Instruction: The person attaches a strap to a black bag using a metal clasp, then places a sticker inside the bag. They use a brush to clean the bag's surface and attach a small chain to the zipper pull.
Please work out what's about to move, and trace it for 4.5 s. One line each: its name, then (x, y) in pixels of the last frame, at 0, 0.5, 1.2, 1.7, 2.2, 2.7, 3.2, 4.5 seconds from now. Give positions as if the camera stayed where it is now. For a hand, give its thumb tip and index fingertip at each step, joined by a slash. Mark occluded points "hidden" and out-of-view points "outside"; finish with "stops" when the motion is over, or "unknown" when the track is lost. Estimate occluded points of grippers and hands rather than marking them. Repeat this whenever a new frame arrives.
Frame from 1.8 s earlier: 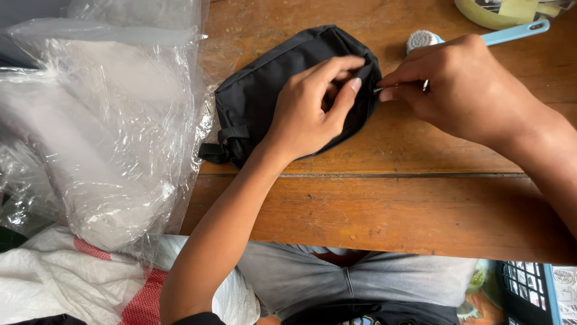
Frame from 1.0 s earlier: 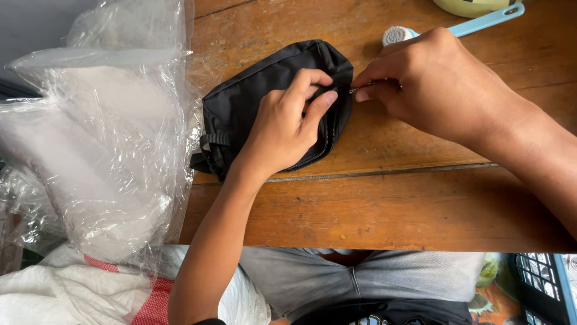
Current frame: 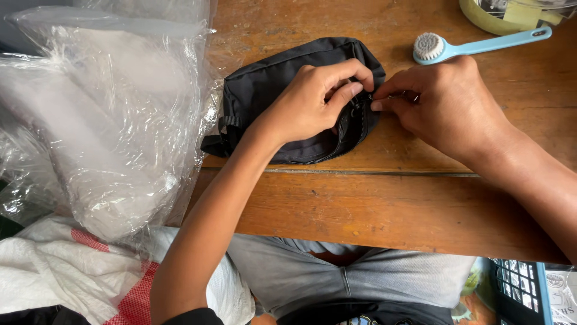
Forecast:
skull-and-crossbones tag on a ball chain: hidden hidden hidden hidden hidden (413, 125) (410, 125) (425, 123)
left hand: (358, 88)/(367, 92) (355, 97)/(356, 94) (348, 101)/(355, 91) (344, 94)/(353, 85) (338, 94)/(339, 73) (342, 89)/(353, 84) (359, 88)/(364, 80) (357, 85)/(360, 84)
right hand: (382, 101)/(378, 96) (385, 107)/(371, 104) (370, 99)/(369, 97) (366, 93)/(365, 91) (382, 97)/(360, 95) (380, 78)/(374, 79) (380, 83)/(379, 81) (400, 69)/(388, 77)

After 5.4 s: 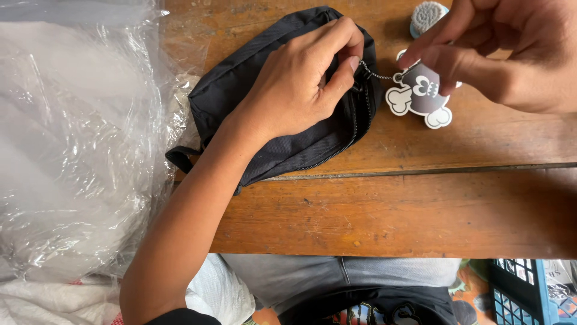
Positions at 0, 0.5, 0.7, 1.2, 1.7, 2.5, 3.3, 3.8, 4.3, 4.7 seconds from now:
black zippered pouch: (283, 99) (279, 98) (280, 98) (284, 99) (285, 101) (287, 101) (290, 101) (291, 99) stops
skull-and-crossbones tag on a ball chain: (425, 88) (414, 88) (413, 88) (411, 88) (409, 92) (409, 95) (412, 84) (414, 88) (416, 96) (418, 93)
left hand: (352, 59)/(349, 63) (366, 60)/(362, 65) (368, 58)/(367, 62) (376, 66)/(376, 66) (375, 59)/(378, 63) (370, 59)/(373, 67) (379, 62)/(381, 63) (371, 60)/(377, 62) (365, 54)/(372, 63) (371, 63)/(373, 70)
right hand: (418, 56)/(424, 64) (375, 71)/(384, 54) (382, 63)/(393, 64) (374, 58)/(386, 58) (374, 56)/(382, 51) (380, 60)/(388, 61) (404, 52)/(395, 44) (394, 65)/(384, 52) (391, 55)/(389, 57) (400, 40)/(402, 54)

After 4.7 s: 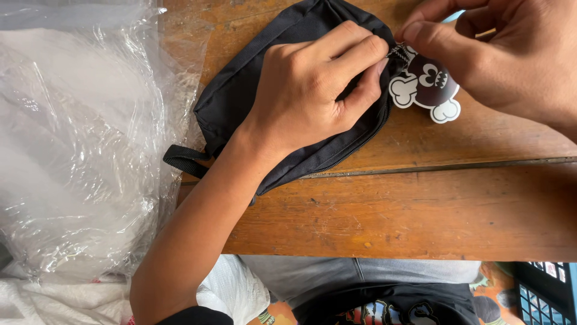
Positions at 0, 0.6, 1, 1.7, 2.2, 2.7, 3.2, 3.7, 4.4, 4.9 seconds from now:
black zippered pouch: (292, 96) (292, 98) (293, 98) (297, 102) (298, 102) stops
left hand: (375, 53)/(377, 61) (377, 45)/(372, 61) (381, 44)/(377, 60) (379, 39)/(381, 50) (385, 40)/(389, 44) (383, 39)/(388, 42) (389, 50)/(387, 40) (383, 47)/(380, 48) (386, 47)/(380, 32) (386, 49)/(383, 36)
right hand: (409, 24)/(412, 40) (415, 16)/(404, 30) (417, 15)/(405, 32) (416, 16)/(403, 40) (403, 21)/(396, 38) (389, 38)/(388, 25) (398, 28)/(410, 37) (404, 25)/(408, 34) (398, 34)/(405, 25) (401, 35)/(405, 47)

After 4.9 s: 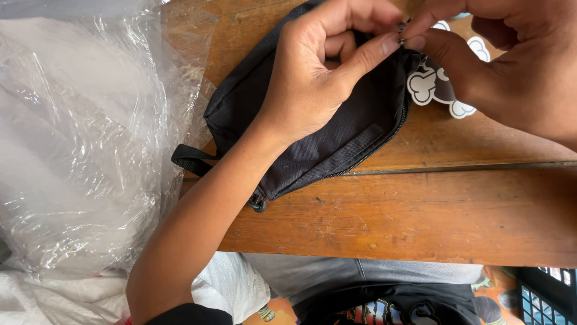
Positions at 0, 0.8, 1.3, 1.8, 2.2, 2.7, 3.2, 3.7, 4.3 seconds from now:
black zippered pouch: (305, 99) (306, 97) (303, 101) (306, 103) (306, 101) (308, 102) (320, 108) (324, 112) (318, 115)
skull-and-crossbones tag on a ball chain: (448, 75) (452, 77) (450, 77) (455, 77) (456, 72) (454, 75) (469, 75) (474, 76) (463, 61)
left hand: (396, 40)/(394, 26) (401, 48)/(407, 38) (394, 40)/(399, 41) (392, 35)/(397, 38) (405, 44)/(406, 39) (414, 56)/(403, 38) (416, 51)/(417, 20) (411, 36)/(406, 15) (396, 29)/(398, 17)
right hand: (412, 27)/(416, 39) (409, 32)/(424, 31) (403, 40)/(406, 47) (408, 45)/(403, 45) (405, 44)/(428, 36) (411, 30)/(414, 26) (414, 24)/(406, 16) (420, 17)/(412, 15) (416, 14)/(412, 13)

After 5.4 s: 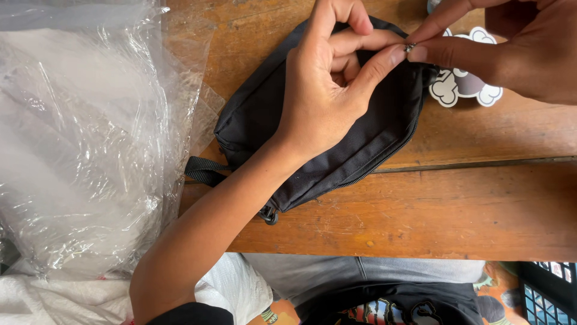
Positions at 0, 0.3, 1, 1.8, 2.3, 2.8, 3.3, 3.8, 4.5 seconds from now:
left hand: (401, 48)/(359, 42) (403, 48)/(387, 34) (391, 40)/(406, 34) (393, 45)/(400, 49) (391, 49)/(397, 56) (399, 51)/(402, 53) (397, 52)/(391, 59) (392, 48)/(392, 53) (392, 44)/(398, 50)
right hand: (409, 44)/(417, 37) (410, 43)/(428, 37) (399, 34)/(418, 35) (399, 42)/(403, 35) (410, 47)/(406, 45) (405, 52)/(413, 55) (413, 51)/(422, 52) (404, 50)/(400, 44) (410, 40)/(423, 40)

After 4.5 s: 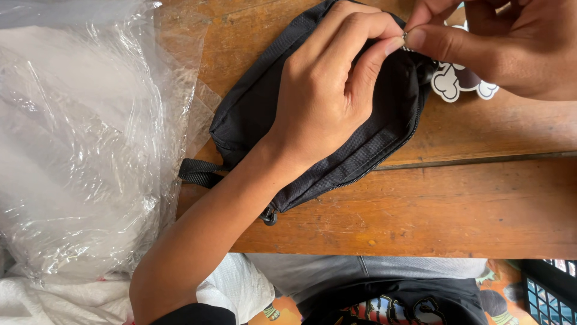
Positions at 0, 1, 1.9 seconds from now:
left hand: (388, 33)/(395, 39) (382, 53)/(376, 53) (428, 145)/(386, 84)
right hand: (408, 29)/(422, 29) (420, 24)/(428, 35) (451, 100)/(430, 32)

